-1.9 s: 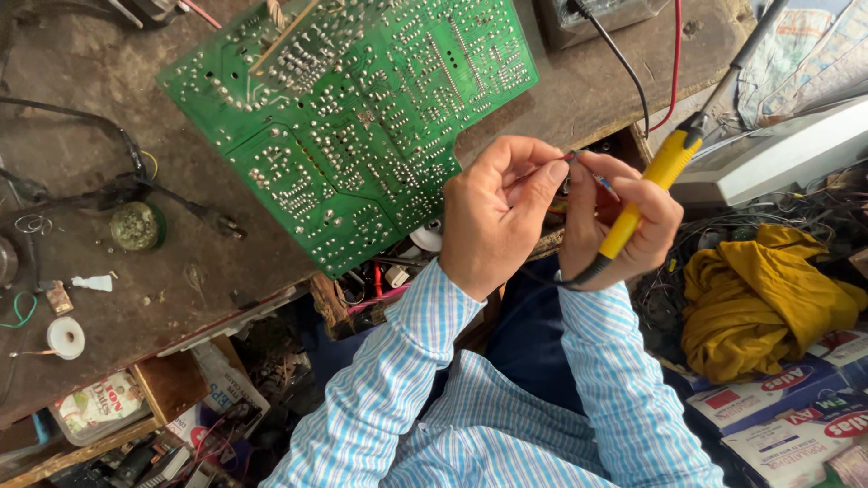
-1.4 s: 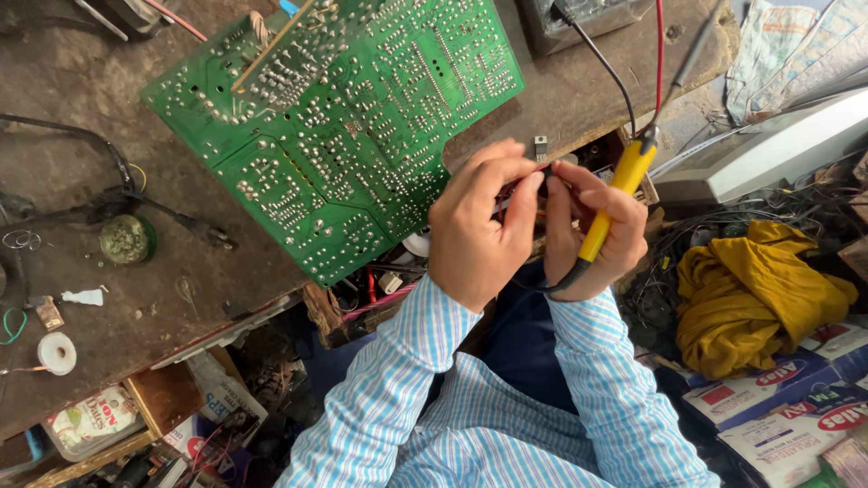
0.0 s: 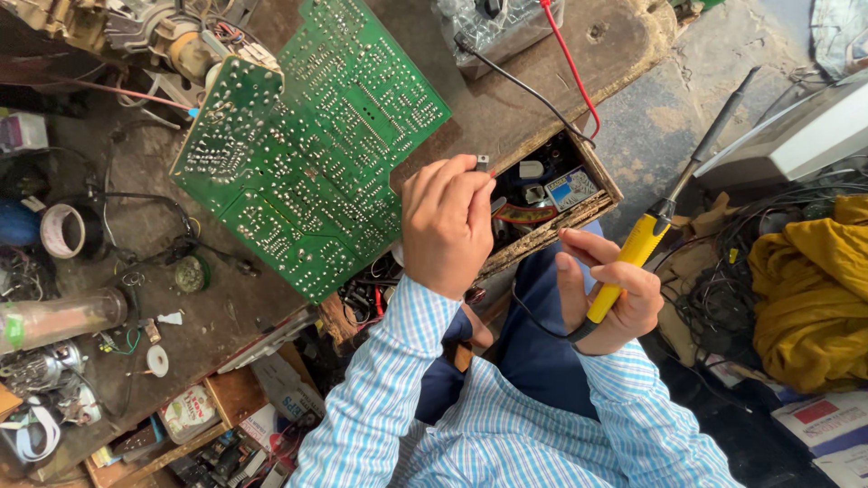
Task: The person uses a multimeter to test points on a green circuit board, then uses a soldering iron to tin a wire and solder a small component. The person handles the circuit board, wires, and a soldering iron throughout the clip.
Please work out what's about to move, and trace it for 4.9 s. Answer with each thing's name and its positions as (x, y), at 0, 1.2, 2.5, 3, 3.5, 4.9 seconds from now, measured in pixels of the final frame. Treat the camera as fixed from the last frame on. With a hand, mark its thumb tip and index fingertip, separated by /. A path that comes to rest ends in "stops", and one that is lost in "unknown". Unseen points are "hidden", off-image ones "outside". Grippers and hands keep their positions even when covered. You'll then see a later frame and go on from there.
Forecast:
yellow soldering iron: (650, 230) (668, 240) (643, 256) (472, 284) (452, 311) (515, 311)
small black transistor with metal tab: (481, 164) (486, 164) (462, 195) (391, 345) (384, 381) (432, 356)
left hand: (486, 183)/(482, 179) (471, 198)/(463, 196) (465, 212)/(457, 197) (384, 370)/(354, 374) (368, 403)/(344, 406) (414, 363)/(426, 358)
right hand: (562, 260)/(605, 264) (603, 292)/(633, 280) (551, 282)/(594, 297) (437, 334)/(469, 344) (426, 361)/(457, 364) (458, 350)/(500, 354)

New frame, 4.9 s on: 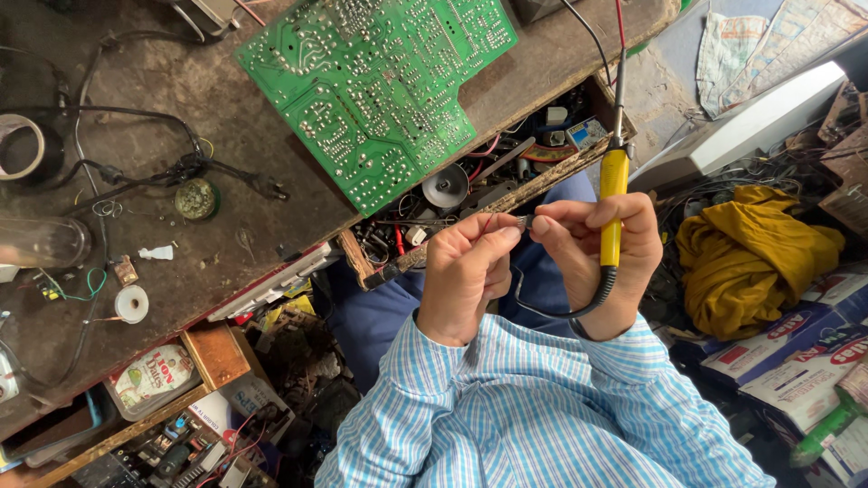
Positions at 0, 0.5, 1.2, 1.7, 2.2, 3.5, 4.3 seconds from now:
yellow soldering iron: (614, 167) (609, 170) (603, 170) (602, 170) hidden (631, 134) (637, 94)
small black transistor with metal tab: (528, 222) (524, 226) (520, 229) (519, 229) (521, 227) (554, 171) hidden
thin red and black wires: hidden hidden hidden hidden hidden (534, 180) (506, 137)
left hand: (510, 231)/(517, 229) (507, 234)/(512, 230) (507, 235)/(506, 235) (506, 235)/(506, 234) (507, 234)/(509, 233) (533, 175)/(537, 186) (502, 137)/(508, 145)

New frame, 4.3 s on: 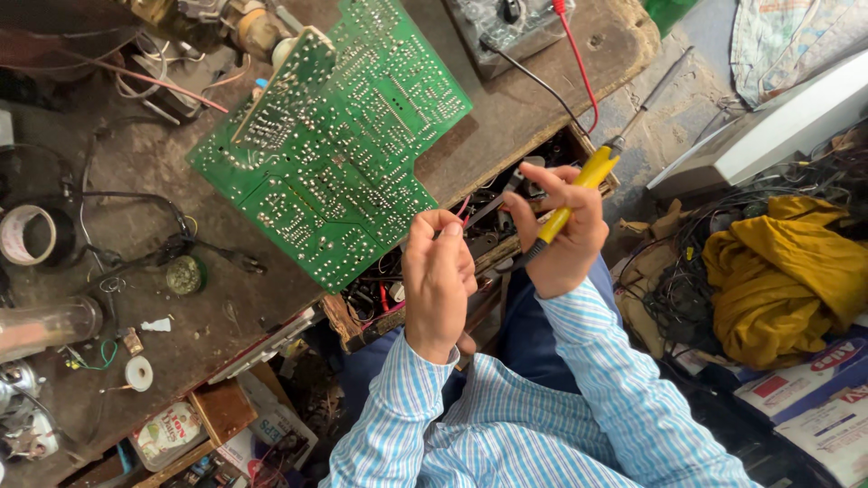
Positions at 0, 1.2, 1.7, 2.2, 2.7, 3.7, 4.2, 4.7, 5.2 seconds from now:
yellow soldering iron: (599, 164) (433, 338) (201, 347) (173, 339) (179, 333) (168, 326) (192, 332) (595, 320) (710, 252)
thin red and black wires: (457, 221) hidden (167, 407) (165, 410) (164, 410) (167, 423) (172, 409) hidden hidden
left hand: (451, 223)/(462, 226) (236, 367)/(237, 362) (165, 398)/(170, 394) (165, 400)/(168, 397) (164, 400)/(169, 398) (163, 401)/(169, 397) (168, 397)/(175, 391) (288, 395)/(281, 401) outside
right hand: (507, 196)/(547, 191) (455, 363)/(449, 329) (216, 363)/(201, 343) (185, 352)/(176, 337) (191, 343)/(179, 328) (173, 332)/(171, 318) (197, 336)/(196, 322) (614, 353)/(625, 331) (743, 276)/(742, 267)

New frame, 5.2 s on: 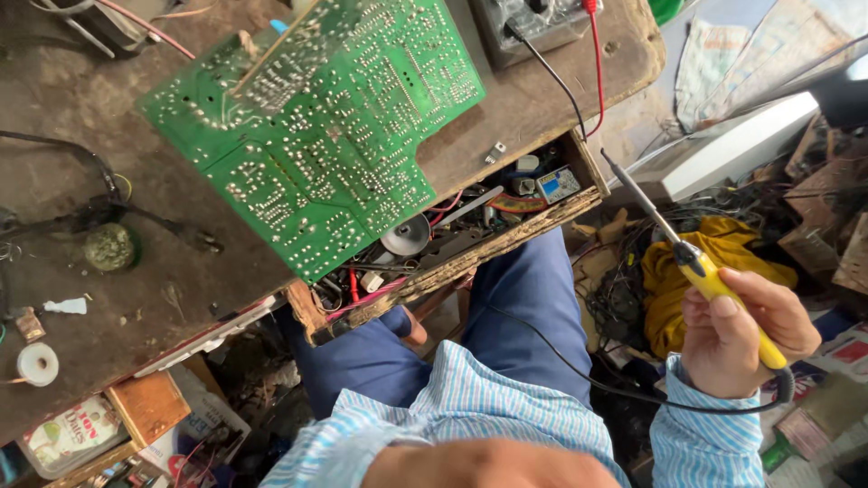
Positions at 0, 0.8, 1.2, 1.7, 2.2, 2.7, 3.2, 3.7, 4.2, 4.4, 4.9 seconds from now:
yellow soldering iron: (700, 270) (657, 256) (641, 265) (613, 274) (593, 271) (589, 273) (591, 269) (606, 267) (592, 271) stops
thin red and black wires: hidden (485, 165) (471, 188) stops
left hand: outside (488, 169)/(479, 169) (492, 172)/(483, 173) stops
right hand: (730, 295)/(726, 285) (684, 277)/(680, 263) (668, 285)/(664, 269) (616, 293)/(636, 272) (599, 286)/(618, 266) (596, 292)/(613, 269) (598, 288)/(616, 268) (610, 287)/(630, 265) (599, 291)/(617, 267) stops

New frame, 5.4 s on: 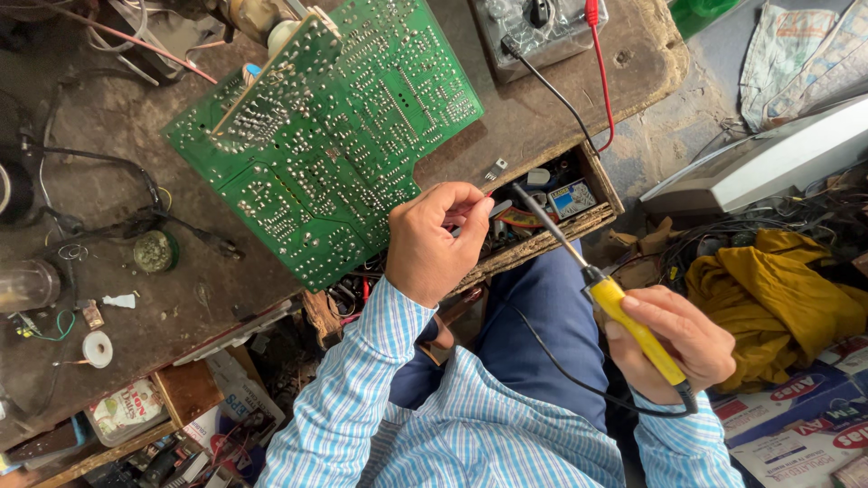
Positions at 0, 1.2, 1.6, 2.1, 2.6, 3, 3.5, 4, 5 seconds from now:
yellow soldering iron: (606, 294) (616, 288) (636, 286) (631, 285) (619, 275) (607, 266) (611, 273) (603, 270) (595, 265)
thin red and black wires: (461, 217) (463, 220) (478, 213) (475, 210) stops
left hand: (489, 200)/(479, 198) (491, 205)/(481, 203) (491, 198)/(483, 197) (489, 194)/(498, 172) (489, 191)/(493, 179) (488, 192)/(493, 176) (486, 192)/(494, 174) (488, 192)/(493, 179) (491, 193)/(484, 193)
right hand: (613, 312)/(630, 294) (620, 308)/(638, 289) (639, 303)/(660, 291) (637, 302)/(654, 284) (636, 290)/(648, 269) (623, 282)/(634, 260) (629, 289)/(638, 268) (618, 286)/(627, 264) (610, 281)/(620, 261)

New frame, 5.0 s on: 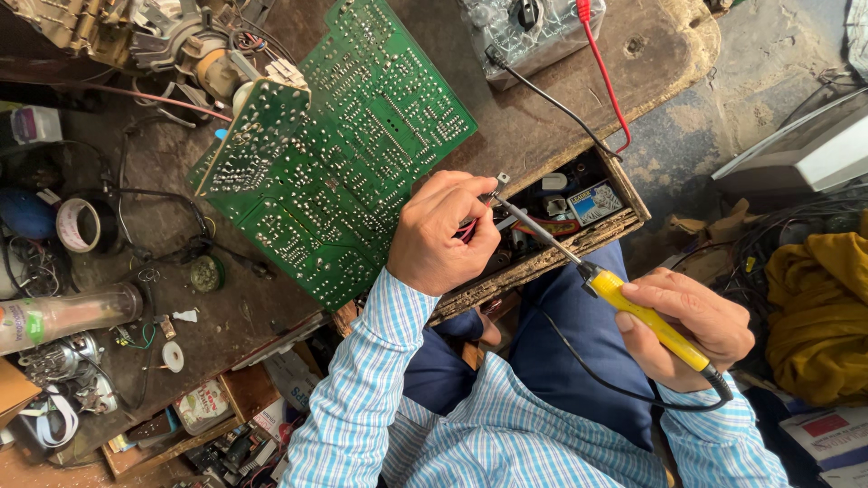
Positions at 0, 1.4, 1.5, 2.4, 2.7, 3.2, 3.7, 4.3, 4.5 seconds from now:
yellow soldering iron: (606, 285) (626, 285) (627, 286) (656, 287) (662, 286) (657, 291) (628, 296) (615, 294) (614, 294)
thin red and black wires: (467, 229) (466, 229) (466, 229) (476, 228) (486, 209) (481, 215) (484, 233) stops
left hand: (488, 212)/(479, 214) (486, 211)/(484, 206) (486, 212)/(487, 201) (488, 213)/(481, 215) (488, 213)/(483, 214) (489, 220)/(479, 226) stops
right hand: (624, 302)/(634, 280) (644, 303)/(654, 280) (646, 304)/(655, 281) (676, 304)/(685, 284) (681, 303)/(690, 286) (677, 308)/(688, 289) (646, 314)/(657, 289) (634, 314)/(643, 288) (633, 314)/(641, 289)

